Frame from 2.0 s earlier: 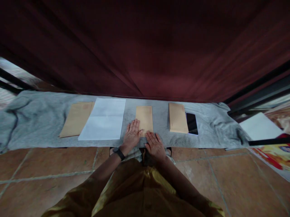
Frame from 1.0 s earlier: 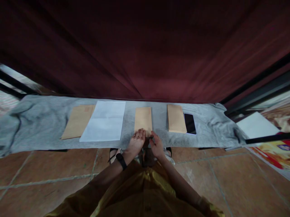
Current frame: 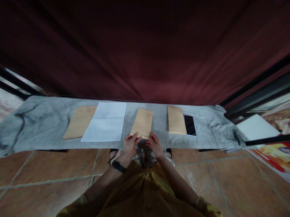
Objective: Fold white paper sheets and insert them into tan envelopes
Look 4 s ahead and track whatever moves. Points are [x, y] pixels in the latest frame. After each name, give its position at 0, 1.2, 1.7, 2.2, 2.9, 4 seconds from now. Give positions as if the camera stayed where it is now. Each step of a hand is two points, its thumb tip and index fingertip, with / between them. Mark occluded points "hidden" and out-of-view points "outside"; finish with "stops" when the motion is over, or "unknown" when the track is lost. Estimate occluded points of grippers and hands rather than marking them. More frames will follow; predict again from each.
left hand: [139, 133]/[134, 137] [146, 150]/[149, 139] [143, 150]/[147, 139] [143, 151]/[143, 139] [143, 149]/[139, 138] [145, 148]/[145, 138]
right hand: [149, 137]/[149, 132] [149, 141]/[147, 135] [146, 148]/[145, 139] [148, 148]/[147, 139] [153, 146]/[153, 138] [149, 145]/[148, 137]

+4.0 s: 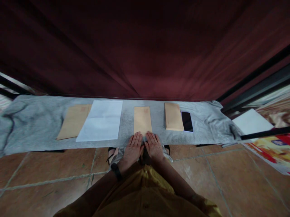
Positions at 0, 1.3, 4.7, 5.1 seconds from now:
tan envelope: [142, 121] [143, 120] [174, 115] [174, 115]
left hand: [142, 145]/[142, 136] [139, 132]/[137, 134] [167, 129]/[170, 127] [167, 130]/[170, 128]
right hand: [146, 143]/[146, 135] [149, 142]/[149, 133] [179, 125]/[177, 130] [178, 125]/[176, 131]

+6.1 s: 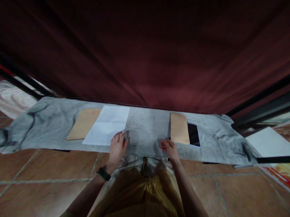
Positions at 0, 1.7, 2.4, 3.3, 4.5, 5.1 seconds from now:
white paper sheet: [109, 125] [108, 125] [144, 133] [144, 131] [144, 135] [144, 137]
left hand: [127, 140]/[126, 134] [118, 147]/[116, 137] [122, 142]/[121, 135] [134, 122]/[132, 122] [127, 144]/[135, 138] [129, 154]/[141, 152]
right hand: [164, 140]/[162, 143] [119, 137]/[119, 137] [159, 147]/[159, 146] [154, 125]/[155, 125] [160, 149]/[155, 141] [158, 159]/[154, 149]

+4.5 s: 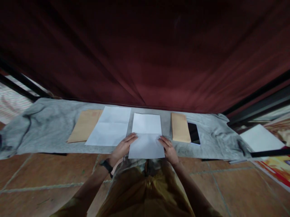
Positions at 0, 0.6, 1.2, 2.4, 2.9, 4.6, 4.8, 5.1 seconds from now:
white paper sheet: [147, 134] [147, 137] [149, 136] [149, 136] [149, 130] [150, 128] [150, 128] [150, 137]
left hand: [131, 144]/[138, 138] [133, 154]/[145, 152] [133, 153]/[145, 149] [134, 146]/[139, 144] [136, 139]/[135, 141] unknown
right hand: [163, 148]/[158, 140] [162, 157]/[157, 148] [162, 158]/[156, 149] [161, 150]/[157, 145] [161, 140]/[160, 140] [161, 137]/[159, 137] [161, 136]/[160, 137] [159, 147]/[157, 144]

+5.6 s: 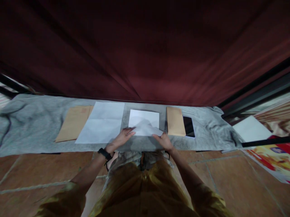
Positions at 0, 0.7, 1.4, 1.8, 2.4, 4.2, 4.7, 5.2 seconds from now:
white paper sheet: [145, 124] [145, 124] [145, 125] [145, 124] [145, 123] [145, 124] [144, 125] [143, 130]
left hand: [135, 133]/[136, 133] [136, 131]/[135, 129] [136, 129]/[133, 133] [135, 128]/[134, 131] [135, 126]/[134, 127] [133, 123]/[131, 125] [133, 124]/[131, 127] [132, 129]/[129, 133]

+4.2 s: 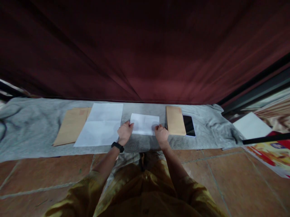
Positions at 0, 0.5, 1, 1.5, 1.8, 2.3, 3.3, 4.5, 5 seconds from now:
white paper sheet: [145, 124] [144, 125] [143, 130] stops
left hand: [133, 124]/[130, 126] [132, 125]/[130, 128] [131, 130]/[128, 134] [131, 129]/[128, 133] [131, 129]/[128, 133] [131, 129]/[128, 133] [132, 129]/[127, 129] [141, 134]/[137, 126] [137, 135]/[137, 126]
right hand: [157, 128]/[159, 129] [158, 127]/[159, 129] [158, 131]/[159, 132] [158, 130]/[160, 132] [158, 131]/[159, 132] [158, 130]/[159, 132] [158, 130]/[160, 131] [153, 131]/[153, 127] [140, 134]/[141, 126]

